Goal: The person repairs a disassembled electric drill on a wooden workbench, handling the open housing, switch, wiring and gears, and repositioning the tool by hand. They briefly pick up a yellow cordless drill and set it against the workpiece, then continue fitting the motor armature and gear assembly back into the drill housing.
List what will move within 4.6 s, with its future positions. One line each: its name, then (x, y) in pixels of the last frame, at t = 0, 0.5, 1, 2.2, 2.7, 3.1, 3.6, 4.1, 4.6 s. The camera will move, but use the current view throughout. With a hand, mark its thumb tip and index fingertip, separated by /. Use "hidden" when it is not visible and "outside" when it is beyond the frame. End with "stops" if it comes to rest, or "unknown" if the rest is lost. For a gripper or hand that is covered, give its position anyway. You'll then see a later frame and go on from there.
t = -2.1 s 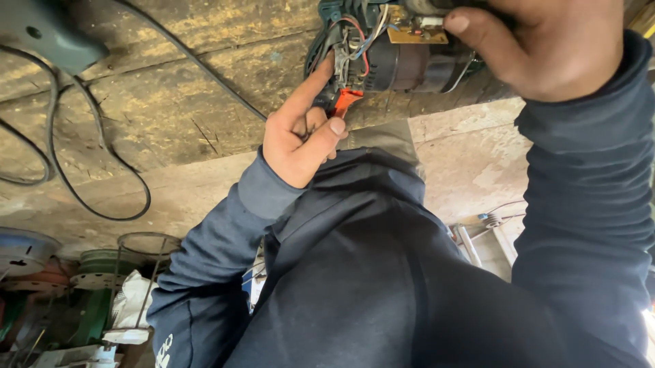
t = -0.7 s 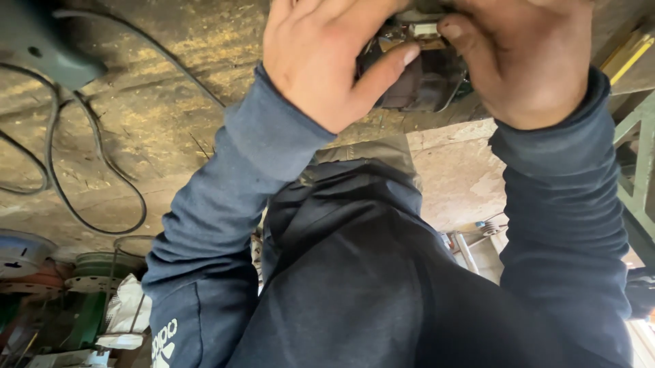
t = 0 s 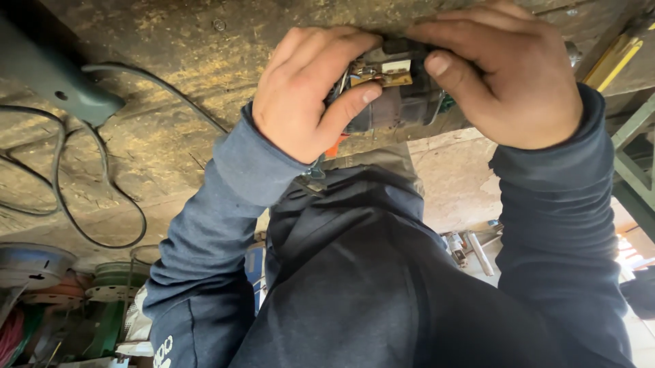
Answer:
opened green corded drill: (404, 100) (407, 99) (411, 80) (417, 39) (411, 37) (408, 35) (399, 36) stops
small circuit board with black switch: (387, 72) (389, 73) (393, 53) (403, 53) (398, 49) (396, 43) (390, 46) (393, 48) (402, 59)
left hand: (367, 94)/(365, 47) (381, 100)/(373, 38) (374, 81)/(359, 39) (375, 80)/(370, 45) (368, 74)/(363, 46) (369, 68)/(363, 36) (367, 71)/(361, 34) (369, 74)/(360, 45) (377, 87)/(366, 59)
right hand: (446, 57)/(432, 31) (432, 67)/(429, 32) (425, 55)/(438, 20) (422, 54)/(433, 31) (420, 46)/(428, 17) (418, 43)/(429, 16) (414, 40)/(425, 18) (413, 45)/(425, 25) (419, 46)/(439, 36)

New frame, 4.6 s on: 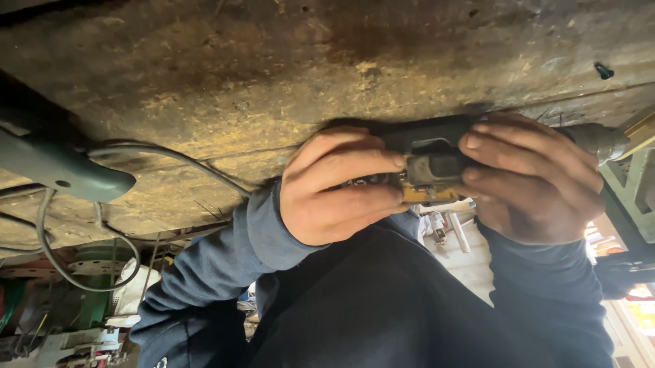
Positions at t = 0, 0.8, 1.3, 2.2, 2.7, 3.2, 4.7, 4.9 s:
opened green corded drill: (430, 158) (432, 159) (431, 163) (431, 183) (435, 222) (437, 232) (429, 238) (424, 240)
small circuit board with black switch: (430, 184) (426, 183) (423, 187) (428, 188) (425, 204) (426, 226) (418, 228) (414, 232)
left hand: (401, 204)/(395, 192) (399, 204)/(384, 173) (402, 212)/(386, 186) (398, 207)/(388, 187) (397, 219)/(382, 208) (398, 227)/(383, 221) (390, 229)/(385, 227) (388, 231)/(382, 229)
right hand: (447, 162)/(471, 169) (439, 169)/(472, 168) (446, 194)/(471, 180) (461, 162)/(477, 152) (487, 183)/(482, 173) (536, 193)/(503, 176) (489, 207)/(472, 195) (486, 209)/(470, 200)

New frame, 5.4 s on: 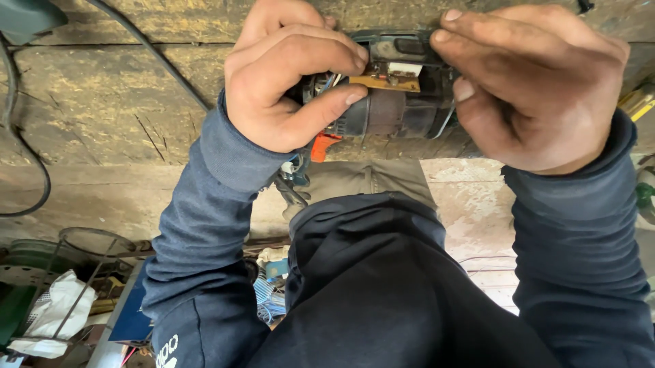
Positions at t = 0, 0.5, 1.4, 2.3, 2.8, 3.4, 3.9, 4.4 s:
opened green corded drill: (404, 106) (402, 103) (399, 104) (402, 103) (403, 103) (418, 99) (410, 102) (398, 104)
left hand: (361, 90)/(350, 65) (359, 88)/(349, 63) (353, 87)/(355, 71) (354, 87)/(357, 72) (354, 81)/(356, 72) (361, 85)/(361, 71) (361, 86)/(347, 64) (369, 98)/(368, 45)
right hand: (466, 76)/(445, 40) (476, 70)/(464, 44) (460, 79)/(456, 52) (459, 77)/(458, 53) (466, 69)/(468, 49) (467, 55)/(477, 40) (449, 62)/(463, 37) (439, 67)/(430, 49)

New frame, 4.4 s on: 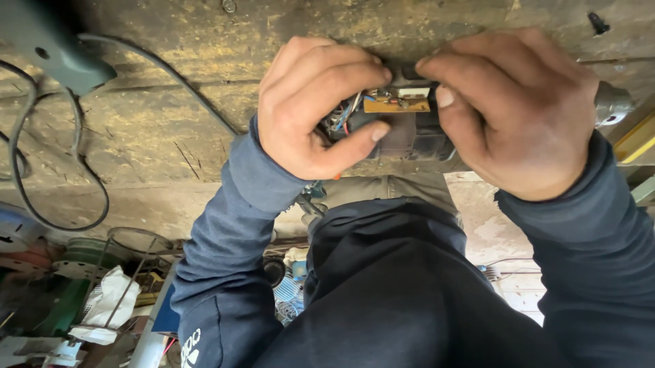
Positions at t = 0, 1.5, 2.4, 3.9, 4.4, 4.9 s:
opened green corded drill: (409, 127) (400, 127) (402, 132) (415, 131) (418, 127) (389, 122)
small circuit board with black switch: (397, 100) (374, 99) (378, 101) (393, 105) (393, 105) hidden
left hand: (379, 123)/(376, 76) (365, 111)/(351, 80) (366, 114)/(333, 99) (374, 139)/(347, 90) (316, 160)/(298, 140) (350, 214)/(343, 201)
right hand: (452, 88)/(441, 73) (418, 78)/(420, 55) (400, 97)/(382, 71) unknown

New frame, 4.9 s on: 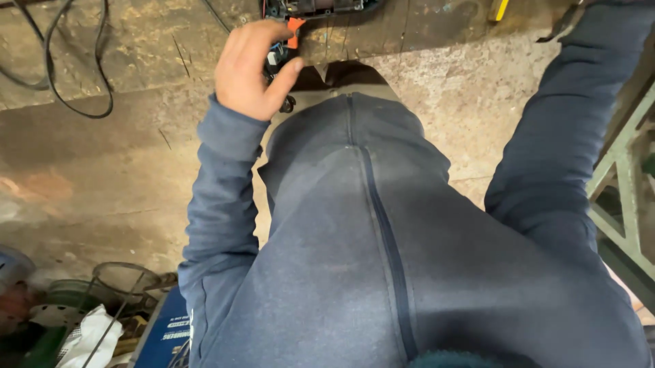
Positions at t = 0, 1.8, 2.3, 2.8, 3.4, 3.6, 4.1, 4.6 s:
opened green corded drill: (317, 8) hidden hidden (323, 12) (307, 15) (301, 12) stops
yellow cordless drill: hidden (370, 116) (369, 72) (345, 70) (329, 91) (331, 97) (325, 89) (330, 96)
right hand: (612, 8)/outside (348, 146)/(350, 122) (343, 115)/(342, 95) (333, 107)/(337, 63) (322, 103)/(327, 63) (323, 113)/(329, 78) (317, 106)/(325, 65) (319, 115)/(328, 75)

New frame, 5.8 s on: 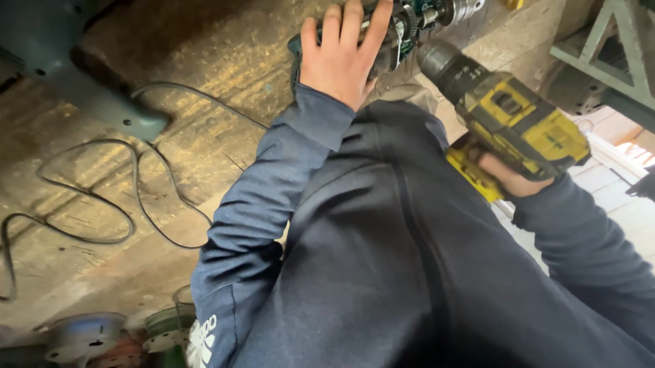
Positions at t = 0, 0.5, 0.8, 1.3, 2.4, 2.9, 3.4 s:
opened green corded drill: (389, 36) (384, 56) (384, 51) (388, 52) (382, 41) (386, 38) (391, 30)
yellow cordless drill: (514, 118) (501, 100) (504, 82) (511, 77) (513, 54) (521, 55) (548, 63)
left hand: (368, 74)/outside (361, 52)/outside (363, 54)/outside (366, 47)/outside (369, 40)/outside (364, 40)/outside (372, 71)/outside
right hand: (481, 164)/(491, 123) (481, 140)/(474, 106) (483, 134)/(473, 93) (493, 133)/(472, 89) (504, 109)/(492, 86) (511, 112)/(494, 79) (509, 122)/(503, 81)

